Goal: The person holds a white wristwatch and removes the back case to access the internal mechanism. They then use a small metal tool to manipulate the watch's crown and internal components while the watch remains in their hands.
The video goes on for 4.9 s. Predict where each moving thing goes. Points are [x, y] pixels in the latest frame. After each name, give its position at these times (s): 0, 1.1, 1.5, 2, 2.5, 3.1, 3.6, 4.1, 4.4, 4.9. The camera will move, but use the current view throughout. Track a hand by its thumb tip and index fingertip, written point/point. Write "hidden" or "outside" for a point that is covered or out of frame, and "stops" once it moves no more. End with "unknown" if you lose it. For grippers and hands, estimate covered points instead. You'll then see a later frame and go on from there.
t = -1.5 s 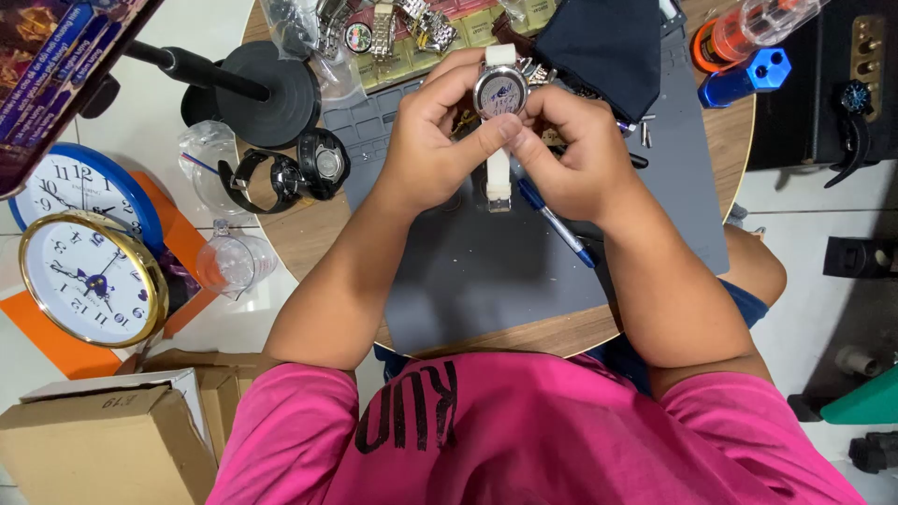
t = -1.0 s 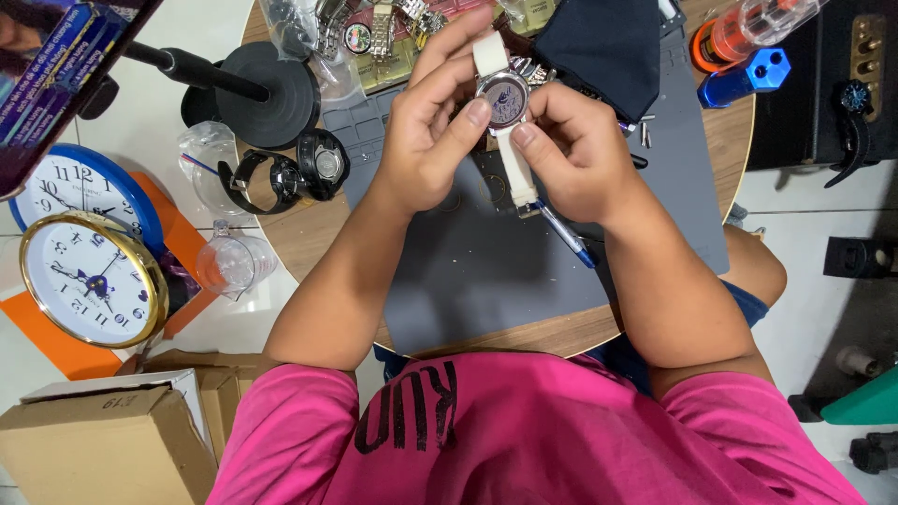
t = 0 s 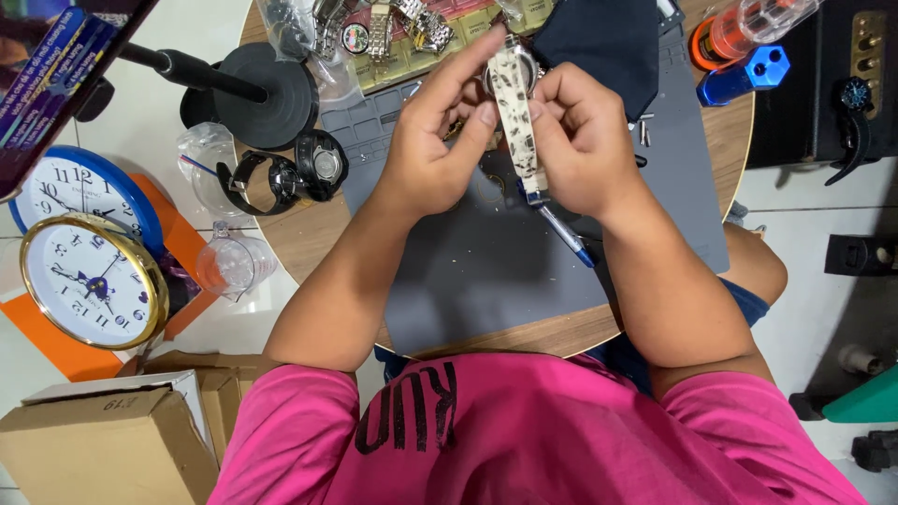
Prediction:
white-strap wristwatch: [511, 76] [507, 83] [503, 89] [540, 102] [548, 118] [528, 120] stops
white strap half with holes: [516, 123] [494, 107] [484, 125] [530, 168] [532, 178] [520, 172] [509, 160] [498, 148] stops
left hand: [491, 107]/[496, 36] [458, 74]/[481, 49] [476, 96]/[482, 65] [522, 144]/[523, 95] [524, 151]/[513, 72] [527, 145]/[520, 110] [524, 147]/[510, 93] [523, 152]/[519, 82] stops
right hand: [527, 105]/[538, 119] [519, 111]/[529, 113] [513, 116]/[525, 107] [547, 82]/[550, 69] [552, 88]/[571, 62] [551, 98]/[552, 60] [545, 100]/[555, 63] [562, 100]/[576, 67] [556, 102]/[569, 62] [556, 99]/[571, 62]

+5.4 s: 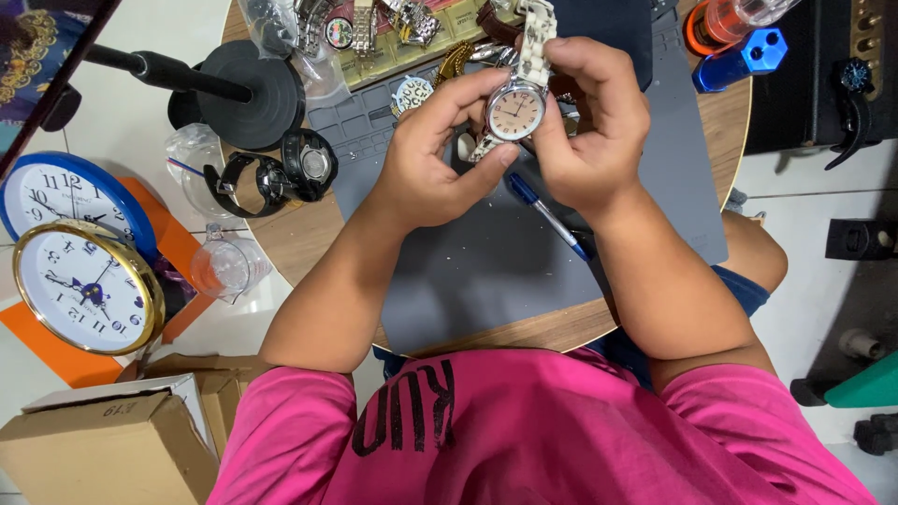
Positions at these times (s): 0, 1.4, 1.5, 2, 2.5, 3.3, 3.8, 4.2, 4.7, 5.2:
white-strap wristwatch: [515, 111] [515, 105] [515, 105] [514, 106] [513, 107] [514, 109] [505, 97] [492, 111] [452, 76] [447, 80]
white strap half with holes: [483, 149] [484, 145] [484, 145] [481, 147] [483, 146] [484, 147] [468, 178] [455, 203] [444, 175] [444, 168]
left hand: [511, 150]/[498, 75] [513, 149]/[500, 70] [513, 150]/[500, 71] [513, 150]/[497, 69] [512, 148]/[498, 68] [513, 148]/[500, 72] [514, 135]/[505, 57] [497, 131]/[517, 126] [458, 110]/[489, 54] [410, 63]/[492, 105]
right hand: [544, 93]/[559, 53] [538, 89]/[544, 49] [537, 90]/[546, 51] [531, 90]/[543, 52] [542, 92]/[556, 47] [542, 91]/[557, 50] [535, 92]/[537, 46] [530, 86]/[518, 49] [766, 28]/[760, 55] [591, 220]/[593, 211]

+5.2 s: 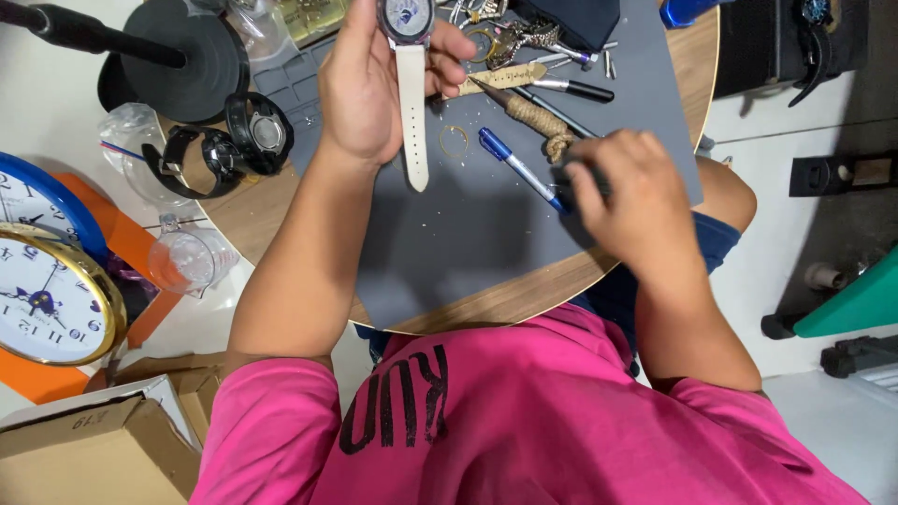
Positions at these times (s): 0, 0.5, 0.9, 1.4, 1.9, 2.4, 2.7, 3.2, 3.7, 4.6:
white-strap wristwatch: [407, 15] [449, 38] [455, 45] [498, 67] [505, 65] [511, 67] [509, 71] [507, 62] [501, 60] [511, 63]
white strap half with holes: [413, 119] [444, 133] [445, 141] [472, 159] [476, 153] [488, 162] [497, 170] [474, 148] [469, 144] [482, 144]
left hand: outside/[459, 44] [408, 14]/[494, 7] [415, 18]/[500, 16] [479, 46]/[499, 52] [493, 51]/[497, 61] [506, 69]/[503, 69] [520, 89]/[504, 81] [495, 60]/[503, 65] [482, 45]/[495, 63] [497, 61]/[508, 66]
right hand: [570, 166]/[573, 157] [609, 141]/[605, 127] [584, 137]/[581, 117] [514, 70]/[508, 74] [519, 63]/[522, 83] [531, 49]/[533, 85] [539, 45]/[533, 87] [530, 52]/[525, 91] [528, 51]/[516, 88] [544, 40]/[537, 92]

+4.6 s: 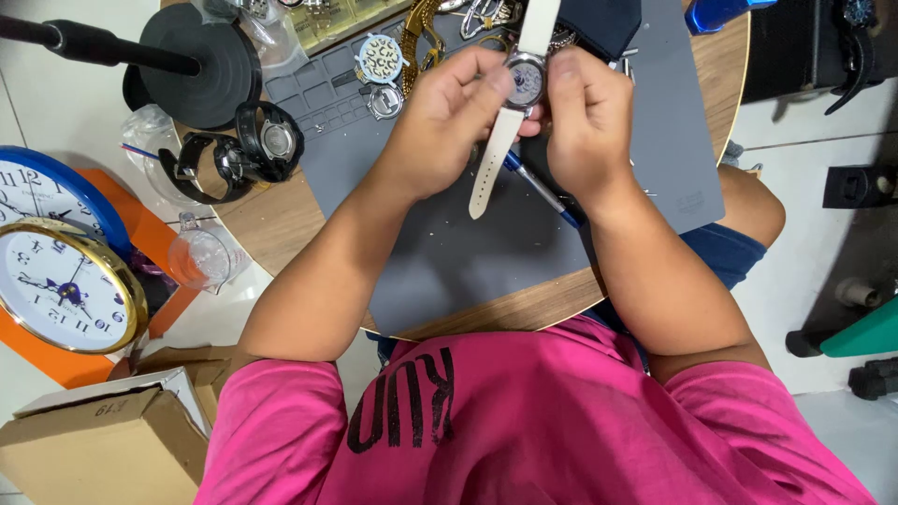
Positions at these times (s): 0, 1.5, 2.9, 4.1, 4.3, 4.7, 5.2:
white strap half with holes: [491, 163] [500, 177] [507, 176] [524, 176] [505, 170] [511, 166] [519, 168]
left hand: [508, 80]/[520, 84] [502, 78]/[509, 84] [506, 78]/[503, 88] [521, 97]/[507, 89] [491, 70]/[515, 62] [499, 77]/[515, 45] [503, 90]/[525, 53]
right hand: [558, 59]/[549, 110] [545, 67]/[539, 103] [547, 69]/[539, 97] [550, 62]/[552, 101] [554, 60]/[538, 92] [529, 85]/[552, 50] [514, 102]/[556, 51]

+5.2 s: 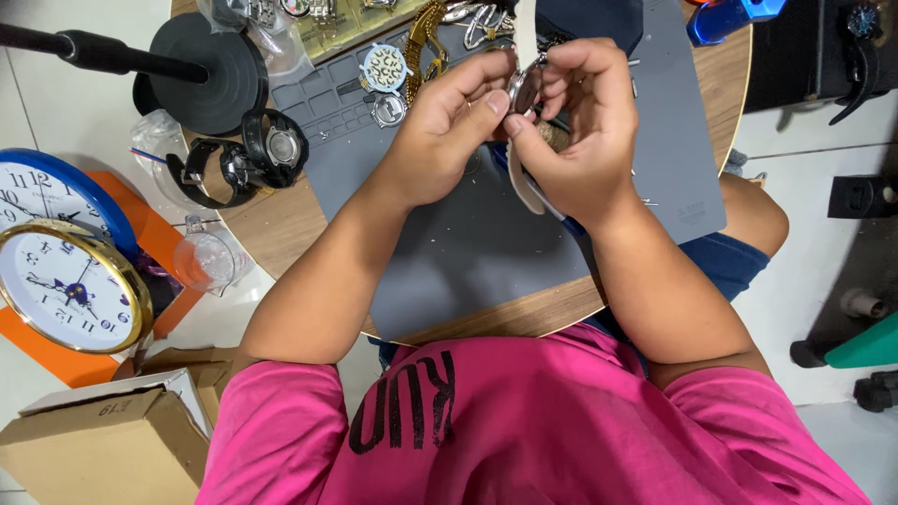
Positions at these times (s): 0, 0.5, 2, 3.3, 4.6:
white strap half with holes: [519, 175] hidden [512, 156] [533, 193] [549, 155]
left hand: [504, 99]/[526, 62] [510, 109]/[535, 68] [498, 74]/[504, 97] [488, 71]/[493, 109] [495, 81]/[494, 90]
right hand: [514, 110]/[556, 61] [509, 116]/[552, 75] [527, 87]/[526, 96] [536, 90]/[532, 129] [556, 102]/[515, 98]

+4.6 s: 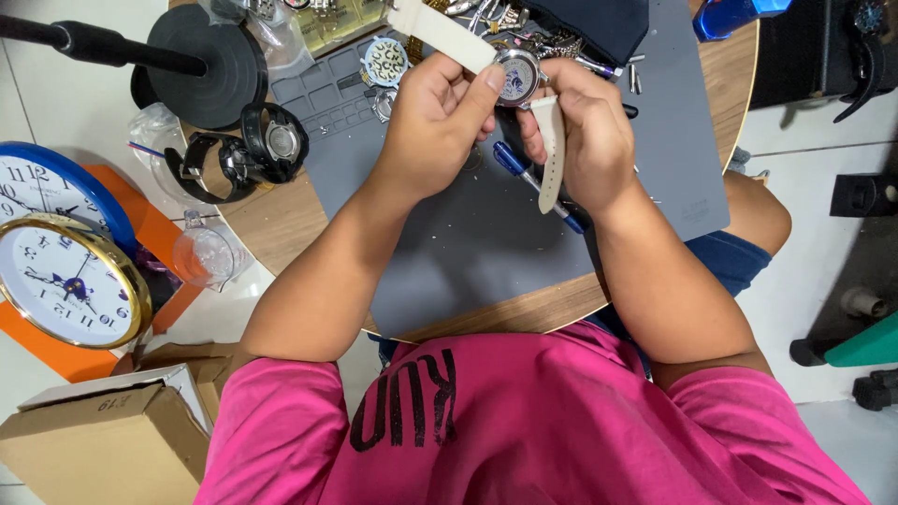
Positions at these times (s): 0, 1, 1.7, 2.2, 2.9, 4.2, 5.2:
white-strap wristwatch: [515, 77] [487, 50] [494, 56] [498, 60] [503, 66] stops
white strap half with holes: [553, 151] [556, 135] [541, 81] [535, 85] [543, 87] [561, 101] [565, 101]
left hand: [499, 75]/[497, 84] [468, 48]/[474, 55] [476, 50]/[480, 56] [479, 55]/[486, 56] [480, 60]/[494, 59] stops
right hand: [560, 97]/[519, 93] [540, 86]/[534, 78] [544, 78]/[555, 63] [539, 83]/[549, 68] [547, 80]/[561, 71] stops

